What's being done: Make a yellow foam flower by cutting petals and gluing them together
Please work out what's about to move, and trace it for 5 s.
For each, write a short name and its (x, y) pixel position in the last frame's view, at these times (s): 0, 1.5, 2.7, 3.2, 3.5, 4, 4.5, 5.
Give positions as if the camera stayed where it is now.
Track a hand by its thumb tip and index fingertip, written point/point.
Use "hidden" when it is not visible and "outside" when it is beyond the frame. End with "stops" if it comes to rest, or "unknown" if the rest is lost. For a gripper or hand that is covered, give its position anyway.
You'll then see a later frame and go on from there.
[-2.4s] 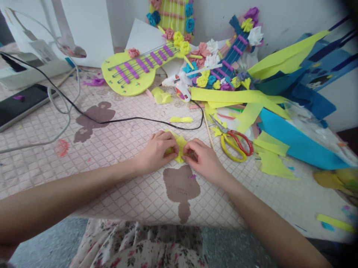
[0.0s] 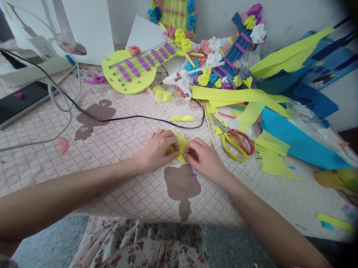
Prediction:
left hand: (177, 152)/(177, 152) (178, 151)/(178, 153) (180, 169)/(178, 153) (173, 149)/(176, 151) (176, 150)/(177, 149) (178, 155)/(177, 154) (179, 157)/(176, 153) (179, 158)/(176, 153)
right hand: (188, 155)/(187, 155) (188, 155)/(186, 156) (185, 159)/(186, 155) (182, 158)/(185, 155) (181, 158)/(185, 155) (187, 155)/(187, 155) stops

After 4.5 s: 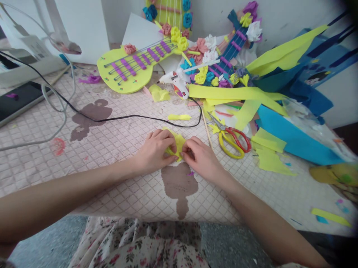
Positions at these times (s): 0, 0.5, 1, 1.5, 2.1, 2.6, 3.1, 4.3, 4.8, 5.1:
creased yellow paper square: (178, 144) (178, 144) (179, 145) (178, 146) (178, 145) (180, 147) (180, 147) (195, 133) (197, 132) (183, 145)
flat yellow paper square: hidden hidden hidden hidden hidden hidden hidden (173, 145) (173, 136) (158, 120)
left hand: (176, 156)/(174, 152) (176, 157)/(174, 152) (177, 155)/(174, 153) (178, 166)/(174, 152) (180, 160)/(175, 152) (180, 162)/(174, 152) (179, 159)/(175, 144) (170, 143)/(170, 137) (166, 135)/(167, 139) (155, 117)/(157, 115)
right hand: (185, 153)/(185, 154) (185, 153)/(185, 154) (184, 153)/(185, 154) (184, 153)/(185, 154) (183, 155)/(185, 153) (191, 150)/(192, 148) (189, 142)/(190, 143) (200, 131)/(203, 133) (205, 129)/(207, 131) (190, 142)/(193, 142)

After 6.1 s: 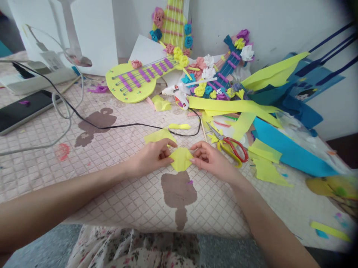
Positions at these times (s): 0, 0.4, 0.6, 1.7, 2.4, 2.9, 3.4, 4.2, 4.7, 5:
left hand: (173, 160)/(177, 150) (175, 157)/(175, 148) (173, 158)/(174, 148) (174, 164)/(172, 166) (173, 161)/(171, 164) (172, 162)/(172, 163) (178, 161)/(175, 162) (178, 165)/(175, 159) (172, 157)/(175, 154) (173, 156)/(177, 151)
right hand: (191, 160)/(192, 152) (189, 166)/(189, 160) (189, 165)/(187, 167) (189, 164)/(189, 166) (189, 163)/(190, 166) (188, 164)/(189, 165) (186, 162)/(186, 164) (194, 152)/(193, 153) (190, 158)/(190, 155) (190, 159)/(191, 157)

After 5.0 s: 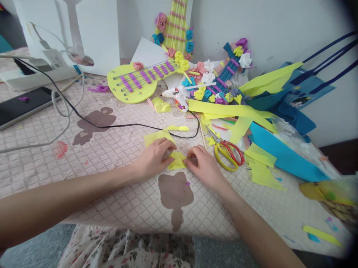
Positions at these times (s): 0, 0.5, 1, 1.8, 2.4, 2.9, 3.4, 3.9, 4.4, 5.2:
creased yellow paper square: (177, 161) (176, 162) (181, 153) (176, 160) (174, 158) (176, 159) stops
left hand: (171, 157)/(175, 152) (179, 154)/(177, 155) (178, 151)/(175, 148) (174, 154)/(172, 151) (173, 150)/(171, 150) (167, 161)/(171, 163) (170, 163)/(172, 162) (172, 160)/(171, 164) stops
right hand: (187, 160)/(189, 159) (187, 155)/(187, 148) (184, 157)/(185, 155) (186, 159)/(186, 152) (184, 165)/(180, 166) (185, 165)/(183, 168) (185, 165)/(183, 167) (187, 164)/(185, 166) stops

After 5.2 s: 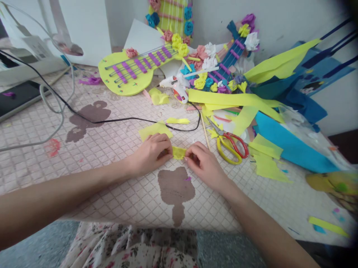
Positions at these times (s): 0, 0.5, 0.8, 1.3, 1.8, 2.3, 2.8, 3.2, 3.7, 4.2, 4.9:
left hand: (171, 154)/(170, 156) (171, 153)/(170, 155) (171, 153)/(168, 155) (171, 153)/(168, 155) (171, 153)/(168, 155) (170, 152)/(167, 155) (171, 153)/(167, 154) (170, 153)/(174, 148) (170, 153)/(175, 153) (174, 156)/(175, 154) (170, 146)/(170, 148)
right hand: (189, 159)/(188, 161) (188, 158)/(188, 161) (188, 159)/(189, 161) (188, 158)/(189, 162) (188, 158)/(189, 161) (188, 158)/(189, 160) (189, 158)/(188, 159) (187, 156)/(187, 152) (184, 160)/(183, 153) (187, 157)/(183, 158) (188, 151)/(188, 152)

